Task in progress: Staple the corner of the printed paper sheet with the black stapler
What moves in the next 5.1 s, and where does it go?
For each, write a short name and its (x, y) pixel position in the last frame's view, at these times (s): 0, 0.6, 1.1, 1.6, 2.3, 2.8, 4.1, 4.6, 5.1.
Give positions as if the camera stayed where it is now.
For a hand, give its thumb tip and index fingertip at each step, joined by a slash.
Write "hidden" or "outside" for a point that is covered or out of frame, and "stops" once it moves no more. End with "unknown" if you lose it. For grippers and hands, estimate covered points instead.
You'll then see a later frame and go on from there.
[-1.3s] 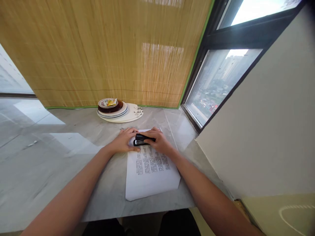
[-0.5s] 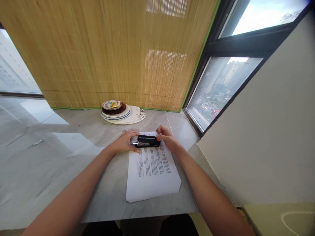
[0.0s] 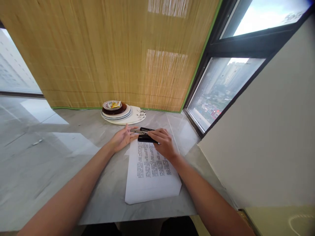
black stapler: (147, 135) (148, 134) (147, 145) (145, 148) (148, 146) (148, 146) (151, 137) (156, 135) (156, 136)
small strip of metal staples: hidden hidden hidden hidden (123, 132) hidden (137, 136) hidden hidden
small strip of metal staples: hidden hidden hidden (138, 137) (165, 131) stops
left hand: (129, 123)/(137, 126) (134, 131)/(139, 130) (132, 127)/(133, 127) (141, 141)/(138, 142) (124, 134)/(128, 133) (130, 130)/(132, 130) (143, 137)/(143, 137) (142, 138)/(143, 137) (141, 140)/(145, 138)
right hand: (154, 137)/(147, 134) (156, 136)/(146, 133) (147, 150)/(145, 143) (144, 142)/(136, 140) (167, 131)/(165, 131) (149, 147)/(146, 139) (152, 139)/(150, 133) (156, 138)/(155, 131) (156, 138)/(155, 132)

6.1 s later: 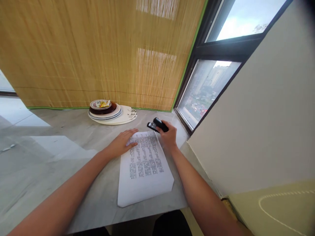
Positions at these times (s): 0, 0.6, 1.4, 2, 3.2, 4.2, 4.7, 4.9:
black stapler: (158, 125) (155, 129) (154, 140) (149, 142) (151, 141) (137, 166) (71, 187) (71, 187)
printed paper sheet: (144, 170) (134, 175) (132, 178) (135, 180) stops
left hand: (137, 143)/(141, 135) (144, 160)/(152, 150) (143, 162)/(152, 150) (144, 163)/(153, 151) (143, 163)/(152, 152) (120, 127)/(121, 136) (115, 124)/(118, 133) (101, 120)/(106, 128)
right hand: (156, 128)/(158, 122) (155, 130)/(156, 126) (156, 145)/(153, 138) (152, 145)/(145, 140) (155, 144)/(148, 139) (150, 151)/(151, 154) (137, 138)/(140, 130) (114, 140)/(116, 130)

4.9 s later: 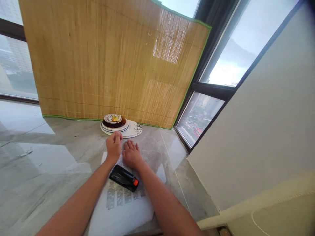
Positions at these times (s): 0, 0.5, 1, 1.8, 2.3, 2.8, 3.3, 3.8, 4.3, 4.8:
black stapler: (124, 178) (124, 178) (157, 171) (156, 150) (156, 155) (155, 155) (156, 148) (153, 148) (150, 156) (150, 156)
small strip of metal staples: hidden hidden hidden hidden hidden hidden hidden hidden (134, 142) (140, 140)
left hand: (119, 132)/(121, 140) (126, 137)/(124, 145) (139, 155)/(134, 161) (137, 151)/(135, 156) (135, 146)/(134, 153) (131, 136)/(133, 150) (129, 134)/(132, 142) (135, 138)/(140, 146) (133, 138)/(134, 137) (138, 142)/(136, 140)
right hand: (124, 151)/(126, 142) (132, 164)/(127, 155) (145, 179)/(147, 169) (151, 153)/(149, 146) (160, 151)/(159, 150) (157, 151)/(157, 151) (155, 150)/(151, 146) (155, 150)/(148, 148) (150, 159)/(149, 152) (153, 152)/(150, 147)

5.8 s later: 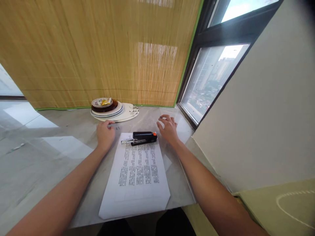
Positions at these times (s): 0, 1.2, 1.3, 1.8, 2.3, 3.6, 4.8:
black stapler: (144, 138) (146, 132) (146, 132) (149, 131) (148, 130) (145, 135) (163, 137)
small strip of metal staples: (117, 128) (124, 123) (124, 123) (126, 122) (133, 129) hidden hidden
left hand: (114, 126)/(116, 124) (126, 124)/(128, 122) (127, 125)/(128, 122) (127, 125)/(129, 121) (135, 131)/(135, 128) (138, 137)/(137, 130) (147, 157)/(156, 148)
right hand: (157, 123)/(156, 121) (145, 135)/(144, 127) (146, 134)/(144, 126) (147, 133)/(145, 125) (147, 133)/(146, 126) (144, 139)/(142, 131) (159, 139)/(156, 136)

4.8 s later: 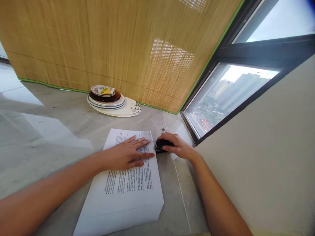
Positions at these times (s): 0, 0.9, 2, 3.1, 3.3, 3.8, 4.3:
black stapler: (164, 145) (159, 146) (164, 145) (156, 157) stops
printed paper sheet: (124, 180) (132, 187) stops
left hand: (142, 164)/(154, 156) (144, 166)/(156, 158) (142, 166)/(156, 154) (116, 116)/(119, 121) (115, 116)/(117, 121) (96, 107)/(101, 112) (113, 116)/(115, 122)
right hand: (161, 146)/(157, 142) (153, 144)/(149, 143) (163, 152)/(162, 146) (164, 139)/(163, 144) (150, 140)/(154, 133) (115, 134)/(121, 125) (122, 148)/(112, 141)

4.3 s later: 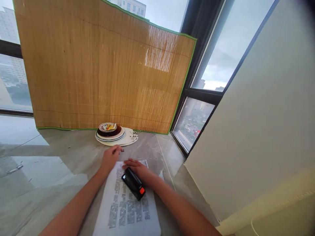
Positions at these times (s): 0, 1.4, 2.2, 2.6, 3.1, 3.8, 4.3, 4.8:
black stapler: (133, 183) (144, 162) (144, 163) (143, 157) (153, 152) (150, 164) stops
small strip of metal staples: hidden hidden hidden hidden hidden hidden (157, 144) (164, 151)
left hand: (121, 147)/(122, 151) (138, 173)/(138, 161) (123, 144)/(135, 150) (125, 143)/(135, 150) (129, 152)/(133, 149) (133, 157)/(134, 145) (124, 147)/(125, 145) (122, 153)/(124, 152)
right hand: (129, 172)/(121, 168) (145, 162)/(141, 157) (147, 165)/(144, 155) (146, 159)/(140, 156) (149, 156)/(147, 149) (136, 163)/(133, 156) (156, 148)/(155, 146) (159, 150)/(159, 148)

